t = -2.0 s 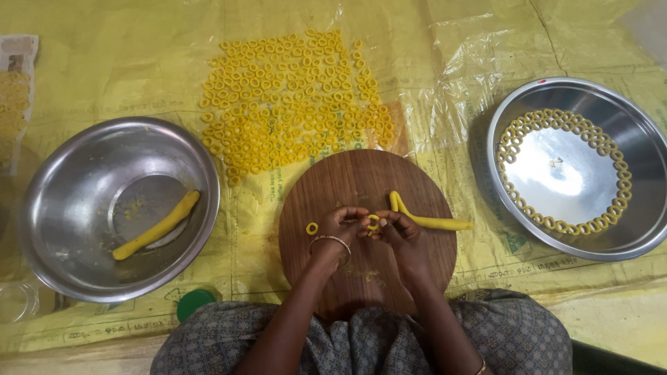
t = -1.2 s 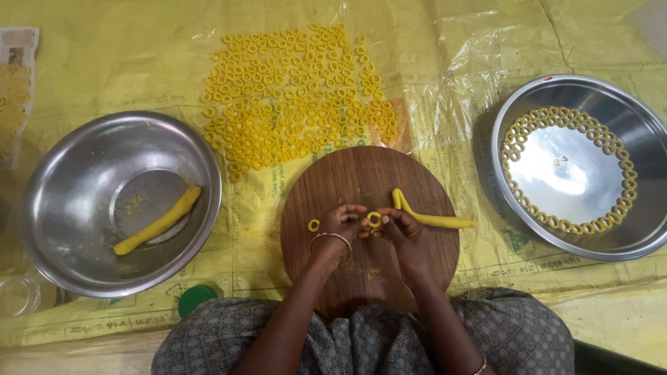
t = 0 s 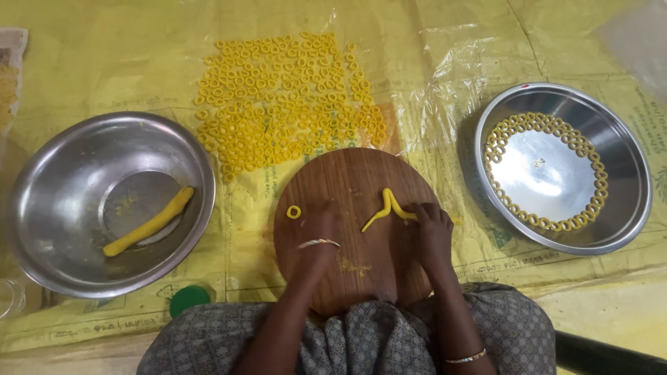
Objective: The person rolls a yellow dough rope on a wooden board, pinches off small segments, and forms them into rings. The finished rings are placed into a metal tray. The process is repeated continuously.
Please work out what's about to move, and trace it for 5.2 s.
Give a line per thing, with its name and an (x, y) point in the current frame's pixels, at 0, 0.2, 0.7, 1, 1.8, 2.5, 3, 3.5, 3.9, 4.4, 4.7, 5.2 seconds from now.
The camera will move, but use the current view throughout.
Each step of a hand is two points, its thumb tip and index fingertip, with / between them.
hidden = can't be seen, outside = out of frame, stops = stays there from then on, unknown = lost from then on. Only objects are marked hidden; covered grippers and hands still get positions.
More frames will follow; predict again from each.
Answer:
yellow dough rope: (405, 215) (406, 215) (400, 211) (380, 231) (379, 221) (383, 229) (385, 236) (383, 236) (382, 234) (388, 237) (392, 234) (394, 234)
left hand: (338, 214)/(334, 207) (369, 235)/(363, 225) (339, 226)/(337, 220) (308, 248)/(310, 241) (306, 252)/(308, 243) (277, 226)/(278, 224) (292, 218)/(295, 217) (296, 219)/(298, 221) (299, 221)/(302, 225) (306, 220)/(306, 223) stops
right hand: (409, 224)/(408, 207) (410, 223)/(409, 209) (422, 224)/(417, 210) (402, 230)/(391, 219) (400, 223)/(392, 206) (316, 256)/(320, 223) (324, 272)/(326, 240) (323, 273)/(325, 241) (326, 274)/(327, 243) (333, 273)/(336, 242) (335, 264)/(339, 233) (340, 265)/(343, 234)

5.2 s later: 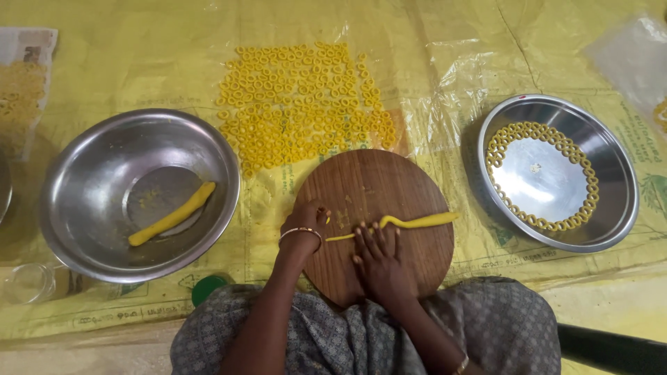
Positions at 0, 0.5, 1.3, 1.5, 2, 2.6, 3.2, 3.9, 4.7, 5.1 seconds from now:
left hand: (326, 211)/(324, 216) (327, 212)/(324, 216) (330, 213)/(325, 216) (330, 212)/(326, 213) (329, 216)/(326, 214) (330, 217)/(327, 219) (330, 217)/(327, 219) (329, 219)/(329, 217) (336, 230)/(335, 221) (344, 234)/(344, 223)
right hand: (355, 254)/(357, 225) (343, 248)/(344, 219) (343, 242)/(346, 213) (352, 259)/(354, 228) (355, 254)/(359, 224) (357, 241)/(362, 212) (364, 246)/(368, 215) (365, 240)/(370, 212) (399, 231)/(393, 210) (390, 240)/(388, 227)

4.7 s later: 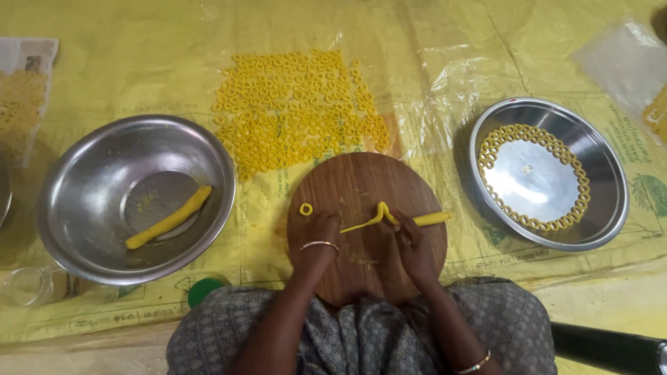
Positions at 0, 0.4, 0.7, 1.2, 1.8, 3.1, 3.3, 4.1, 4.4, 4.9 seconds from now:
yellow dough rope: (394, 220) (398, 223) (400, 223) (400, 222) (400, 223) (409, 226) stops
small yellow dough ring: hidden hidden hidden hidden (376, 224) (367, 225) (365, 223) (354, 212) (357, 213) (372, 218)
left hand: (336, 230)/(335, 222) (345, 235)/(344, 224) (364, 230)/(361, 230) (358, 224)/(350, 229) (362, 222)/(362, 223) (361, 225)/(359, 224) (358, 223)/(356, 216) (345, 214)/(344, 211) (349, 212)/(348, 211) (361, 219)/(360, 221)
right hand: (398, 232)/(392, 211) (390, 241)/(387, 228) (376, 246)/(371, 236) (371, 243)/(368, 236) (380, 232)/(379, 224) (382, 228)/(377, 206) (373, 231)/(366, 214) (367, 230)/(364, 221) (368, 228)/(365, 221) (372, 222)/(368, 220)

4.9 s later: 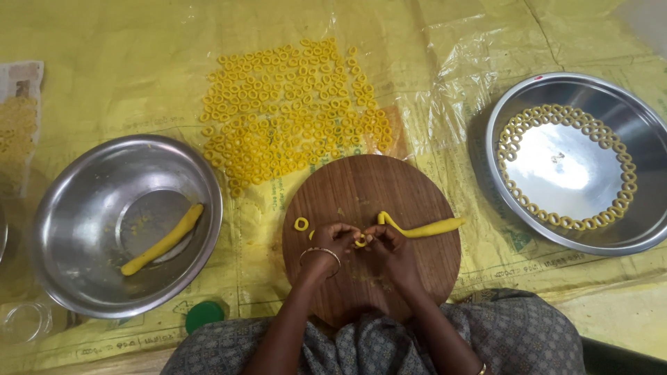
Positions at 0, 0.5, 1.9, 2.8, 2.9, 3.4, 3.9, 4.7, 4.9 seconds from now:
yellow dough rope: (415, 232) (415, 232) (415, 232) (415, 232) (415, 232) (415, 232) (429, 233) (402, 222) (394, 227)
small yellow dough ring: (361, 241) (362, 242) (366, 230) (302, 212) (297, 215) stops
left hand: (358, 232)/(358, 232) (359, 234)/(359, 232) (361, 224)/(363, 216) (242, 190)/(253, 181) (229, 192)/(243, 184) (225, 196)/(241, 188) (260, 192)/(271, 189) (345, 243)/(341, 236) (321, 261)/(326, 249)
right hand: (369, 236)/(365, 233) (370, 237)/(367, 231) (378, 229)/(369, 227) (310, 207)/(312, 202) (304, 211)/(309, 204) (306, 213)/(305, 205) (372, 223)/(365, 212) (431, 235)/(410, 215) (433, 234)/(409, 217)

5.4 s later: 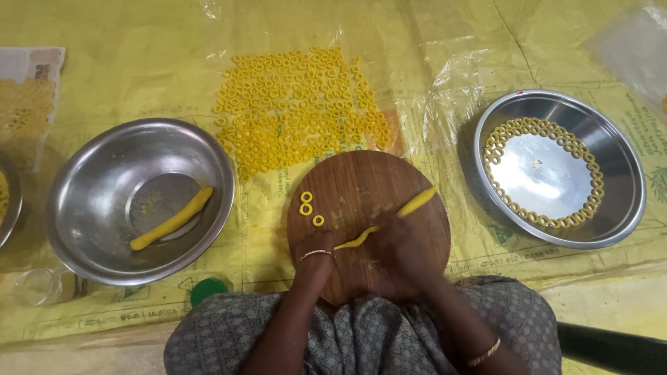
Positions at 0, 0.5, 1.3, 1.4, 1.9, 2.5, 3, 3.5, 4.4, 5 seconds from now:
yellow dough rope: (400, 214) (396, 219) (395, 226) (394, 226) (396, 225) (405, 221) (407, 223) (407, 223) (409, 226) (412, 228)
left hand: (328, 255)/(329, 244) (306, 231)/(306, 225) (318, 224)/(311, 223) (318, 224)/(312, 220) (322, 225)/(316, 220) (324, 226)/(319, 218) (324, 225)/(320, 218) (324, 224)/(317, 221) (325, 227)/(321, 226) (326, 226)/(321, 220)
right hand: (373, 257)/(368, 242) (339, 252)/(337, 222) (341, 275)/(344, 244) (338, 264)/(341, 234) (339, 259)/(343, 230) (341, 243)/(348, 214) (348, 245)/(351, 217) (349, 244)/(352, 215) (355, 248)/(359, 218) (360, 251)/(364, 222)

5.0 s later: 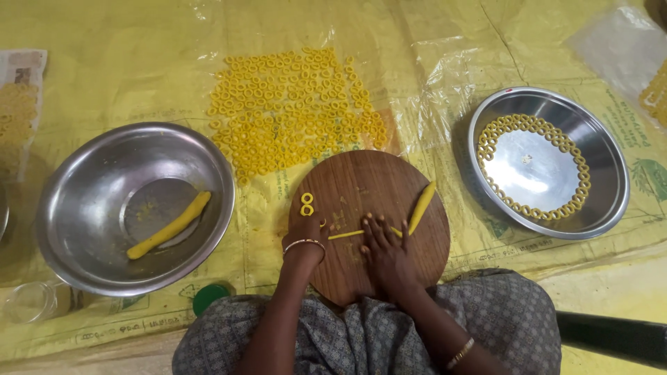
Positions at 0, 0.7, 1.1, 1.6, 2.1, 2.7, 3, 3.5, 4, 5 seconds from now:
small yellow dough ring: hidden hidden hidden hidden (366, 234) (361, 233) (360, 234) (356, 237) (353, 230) (348, 223)
left hand: (329, 226)/(323, 221) (329, 230)/(326, 228) (344, 234)/(344, 225) (364, 234)/(360, 234) (359, 225)/(354, 227) (358, 227)/(357, 226) (359, 225)/(357, 227) (357, 230)/(355, 229) (356, 233)/(352, 225) (346, 215)/(345, 216)
right hand: (364, 250)/(366, 220) (367, 263)/(368, 235) (397, 233)/(394, 217) (365, 255)/(365, 245) (376, 240)/(370, 236) (372, 233)/(369, 229) (370, 234)/(365, 228) (380, 226)/(376, 218) (369, 238)/(361, 220) (365, 236)/(359, 230)

